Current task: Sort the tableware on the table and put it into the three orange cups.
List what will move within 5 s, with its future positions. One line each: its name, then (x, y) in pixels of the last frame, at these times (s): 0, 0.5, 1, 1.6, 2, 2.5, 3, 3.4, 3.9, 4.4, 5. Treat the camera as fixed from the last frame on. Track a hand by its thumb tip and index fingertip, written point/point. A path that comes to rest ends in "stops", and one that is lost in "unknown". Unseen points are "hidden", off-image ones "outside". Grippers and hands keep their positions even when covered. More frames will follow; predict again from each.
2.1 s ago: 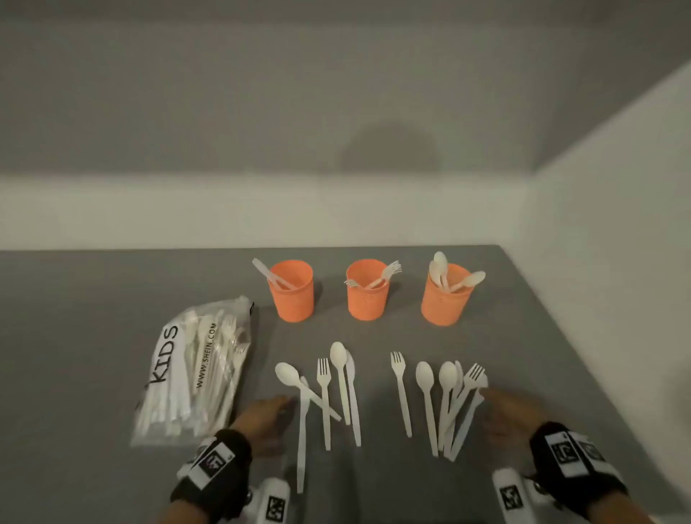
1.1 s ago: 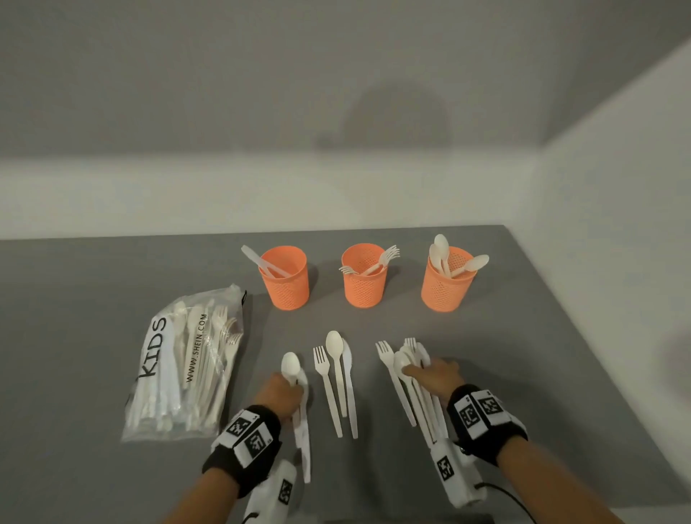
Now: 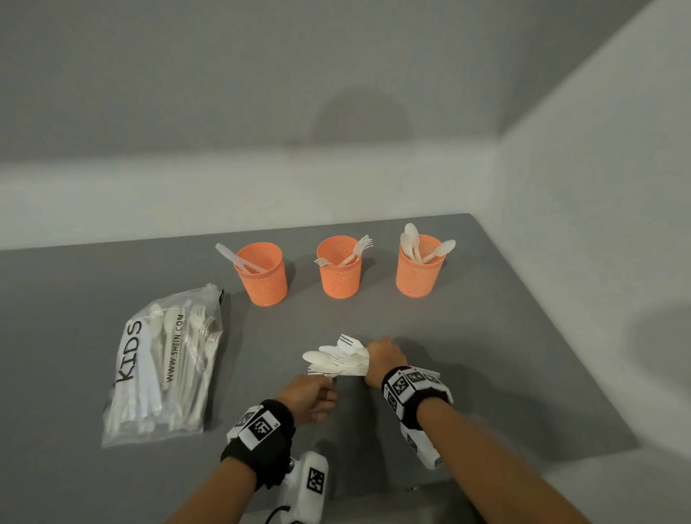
bunch of white plastic cutlery: (351, 360) (372, 299) (367, 314) (366, 304) (356, 313) (352, 332) (355, 314) (337, 325) (364, 300) (377, 299) (368, 293)
few white plastic knives: hidden hidden hidden hidden hidden hidden hidden hidden (331, 285) (301, 268) (308, 242)
left hand: (333, 384)/(337, 385) (341, 355)/(366, 380) (356, 338)/(379, 336) (351, 326)/(375, 328) (352, 320)/(374, 342) (375, 362)/(373, 360) (332, 352)/(326, 364) (310, 275)/(310, 277) (322, 261)/(321, 261) (308, 241)/(309, 246) (331, 240)/(326, 241)
right hand: (368, 370)/(371, 355) (352, 317)/(360, 300) (346, 309)/(353, 295) (344, 308)/(347, 296) (327, 321)/(334, 308) (326, 328)/(319, 327) (329, 320)/(326, 311) (317, 336)/(302, 323) (343, 293)/(338, 304) (359, 303)/(350, 296) (352, 295)/(341, 292)

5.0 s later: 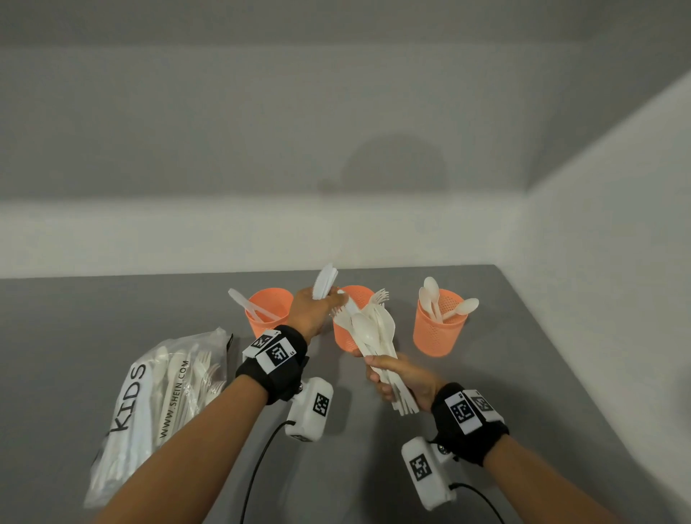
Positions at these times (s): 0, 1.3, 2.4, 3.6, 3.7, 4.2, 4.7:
bunch of white plastic cutlery: (380, 354) (370, 346) (370, 341) (396, 329) (394, 329) (387, 329) (395, 328)
few white plastic knives: (320, 297) (246, 257) (266, 295) stops
few white plastic forks: hidden hidden hidden (343, 324) (357, 321) (355, 314) (350, 297)
left hand: (344, 295)/(339, 296) (245, 218)/(251, 238) (352, 313)/(360, 331) (365, 302)/(362, 308) (393, 311)/(375, 312) (369, 298)/(365, 303) (375, 290)/(375, 298)
right hand: (362, 357)/(351, 353) (351, 353)/(345, 346) (349, 331)/(347, 347) (385, 328)/(384, 336) (381, 328)/(382, 329) (373, 335)/(372, 329) (392, 338)/(390, 335)

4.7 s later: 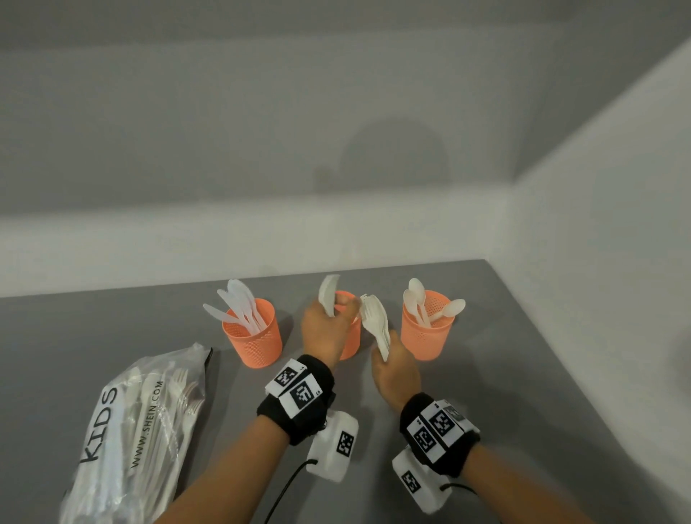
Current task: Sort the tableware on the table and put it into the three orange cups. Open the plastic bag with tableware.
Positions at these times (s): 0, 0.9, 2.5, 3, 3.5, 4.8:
bunch of white plastic cutlery: (378, 335) (396, 333) (416, 301) (419, 306) stops
few white plastic forks: (328, 306) (336, 323) (340, 310) (330, 302) stops
left hand: (353, 297)/(353, 306) (339, 293)/(348, 302) (349, 286)/(350, 288) (320, 276)/(321, 268) unknown
right hand: (375, 346)/(373, 342) (378, 325)/(381, 347) (424, 286)/(410, 285) (419, 294)/(415, 289) unknown

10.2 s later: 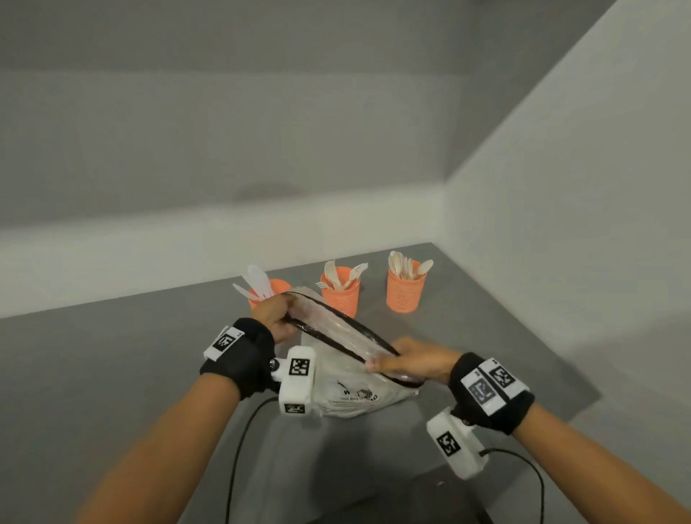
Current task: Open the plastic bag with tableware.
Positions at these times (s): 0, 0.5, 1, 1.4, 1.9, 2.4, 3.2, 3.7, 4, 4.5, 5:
clear plastic zip bag of cutlery: (348, 365) (354, 371) (357, 373) (355, 379) (357, 393) (351, 401) (346, 378) (345, 377) (348, 371) (346, 383) (350, 387)
left hand: (300, 302)/(305, 298) (324, 354)/(327, 360) (322, 339)/(330, 347) (296, 332)/(313, 346) (334, 375)/(323, 373) (323, 359)/(310, 360) (316, 344)/(283, 351) (287, 375)/(294, 373) (291, 370)/(304, 364) (314, 359)/(305, 351) (302, 347)/(303, 356)
right hand: (366, 361)/(390, 370) (408, 312)/(400, 312) (404, 334)/(400, 337) (392, 334)/(386, 343) (412, 352)/(406, 351) (386, 374)/(417, 378) (385, 350)/(411, 383) (401, 372)/(388, 364) (397, 348)/(388, 354) (385, 352)/(385, 348) (386, 353)/(382, 368)

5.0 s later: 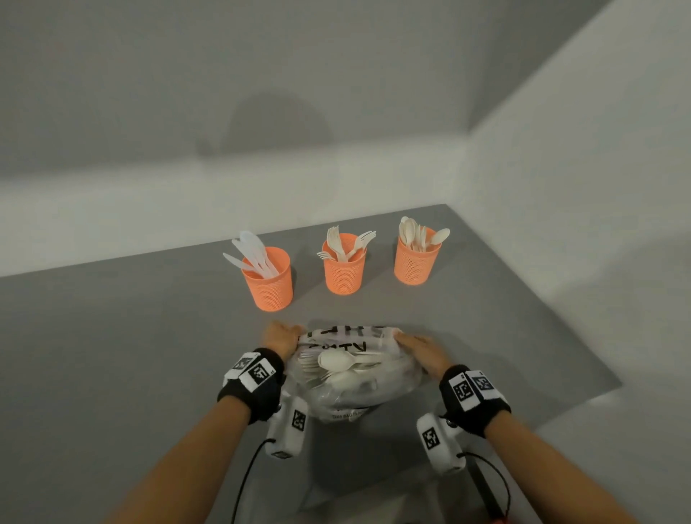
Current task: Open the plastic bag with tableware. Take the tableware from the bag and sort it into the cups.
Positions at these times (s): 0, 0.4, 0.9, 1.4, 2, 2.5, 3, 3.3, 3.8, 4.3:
clear plastic zip bag of cutlery: (352, 371) (340, 379) (344, 360) (344, 354) (317, 369) (267, 377) (255, 382) (249, 390) (245, 395) (236, 395)
handful of white plastic cutlery: hidden (339, 366) (339, 366) (334, 356) (301, 357) (250, 350) (224, 358) (222, 354) (219, 367) (216, 351)
left hand: (301, 326)/(301, 338) (301, 368)/(309, 347) (296, 350)/(310, 325) (290, 355)/(313, 318) (263, 374)/(270, 332) (192, 343)/(212, 330) (212, 378)/(204, 352) (190, 367)/(196, 339) (181, 368)/(187, 341) (163, 364)/(178, 338)
right hand: (392, 334)/(388, 349) (354, 367)/(358, 366) (403, 389)/(385, 343) (351, 370)/(344, 332) (311, 372)/(312, 351) (260, 366)/(262, 348) (236, 378)/(246, 356) (230, 362)/(240, 349) (235, 383)/(240, 367) (226, 345)/(225, 354)

